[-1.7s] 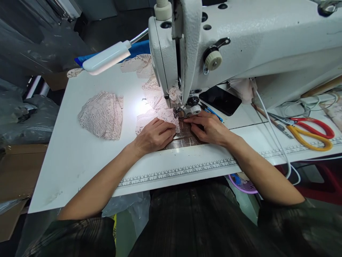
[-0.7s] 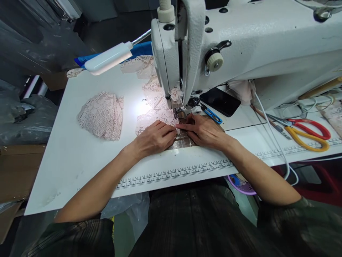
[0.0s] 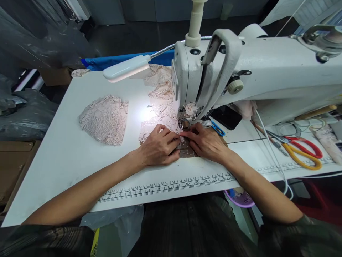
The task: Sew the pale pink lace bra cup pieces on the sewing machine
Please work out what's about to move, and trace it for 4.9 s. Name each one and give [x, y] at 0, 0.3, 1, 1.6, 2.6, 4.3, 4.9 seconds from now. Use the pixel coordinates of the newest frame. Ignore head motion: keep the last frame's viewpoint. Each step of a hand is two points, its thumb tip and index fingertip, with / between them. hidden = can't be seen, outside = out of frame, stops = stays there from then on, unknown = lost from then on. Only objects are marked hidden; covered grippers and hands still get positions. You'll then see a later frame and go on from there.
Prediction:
pale pink lace bra cup piece: [160, 133] [159, 132] [158, 131] [158, 128] [163, 112] [160, 110] [160, 110]
pale pink lace bra cup piece: [105, 121] [105, 121] [105, 121] [105, 121] [105, 121] [159, 147] [172, 155]
left hand: [180, 150]/[181, 143] [180, 148]/[181, 140] [179, 145]/[180, 133] [178, 143]/[179, 130] [158, 120]/[162, 117] [158, 134]/[150, 136] [177, 151]/[173, 139]
right hand: [188, 141]/[181, 133] [188, 138]/[181, 130] [188, 139]/[180, 131] [195, 124]/[197, 130] [192, 143]/[186, 138] [225, 168]/[211, 161] [172, 155]/[164, 146]

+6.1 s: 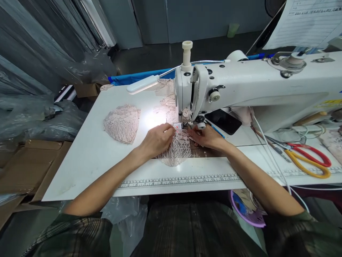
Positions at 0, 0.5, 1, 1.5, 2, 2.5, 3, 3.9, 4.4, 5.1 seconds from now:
pale pink lace bra cup piece: [174, 147] [173, 146] [167, 144] [168, 144] [168, 142] [167, 142] [167, 144] [167, 143] stops
left hand: [174, 134]/[175, 133] [177, 142]/[178, 134] [179, 147]/[181, 147] [180, 147]/[183, 145] [179, 146]/[184, 145] [179, 145]/[184, 144] [181, 143]/[183, 137] [178, 143]/[183, 136] [178, 143]/[183, 136] [177, 141]/[182, 134]
right hand: [186, 131]/[191, 140] [188, 140]/[190, 137] [191, 139]/[188, 142] [190, 142]/[182, 136] [193, 138]/[185, 133] [194, 145]/[183, 143] [191, 146]/[182, 144] [191, 146]/[182, 144] stops

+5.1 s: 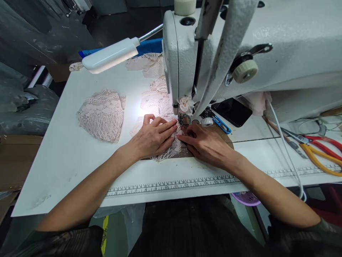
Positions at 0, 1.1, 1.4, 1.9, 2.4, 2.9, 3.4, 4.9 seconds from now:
pale pink lace bra cup piece: [160, 138] [159, 138] [159, 137] [160, 134] [160, 128] [158, 128] [159, 127] [157, 125]
left hand: [173, 138]/[179, 128] [175, 139]/[180, 131] [175, 139]/[180, 129] [175, 135]/[180, 127] [175, 129]/[178, 124] [176, 138]/[179, 136] [177, 136]/[180, 137] [177, 145]/[180, 138]
right hand: [189, 141]/[179, 139] [188, 142]/[178, 139] [188, 142]/[178, 139] [188, 140]/[179, 134] [188, 136]/[180, 128] [194, 130]/[192, 133] [192, 130]/[184, 127] [188, 135]/[180, 125]

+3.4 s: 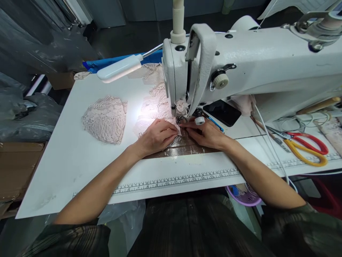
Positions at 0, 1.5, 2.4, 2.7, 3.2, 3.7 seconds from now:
pale pink lace bra cup piece: [159, 128] [157, 127] [157, 125] [156, 124] [156, 123] [152, 123]
left hand: [176, 135]/[178, 136] [175, 144]/[178, 138] [175, 140]/[176, 130] [176, 140]/[176, 126] [176, 140]/[176, 126] [175, 138]/[172, 123]
right hand: [188, 130]/[181, 127] [186, 134]/[178, 127] [187, 135]/[179, 129] [188, 131]/[185, 129] [191, 124]/[192, 124] [195, 122]/[194, 125]

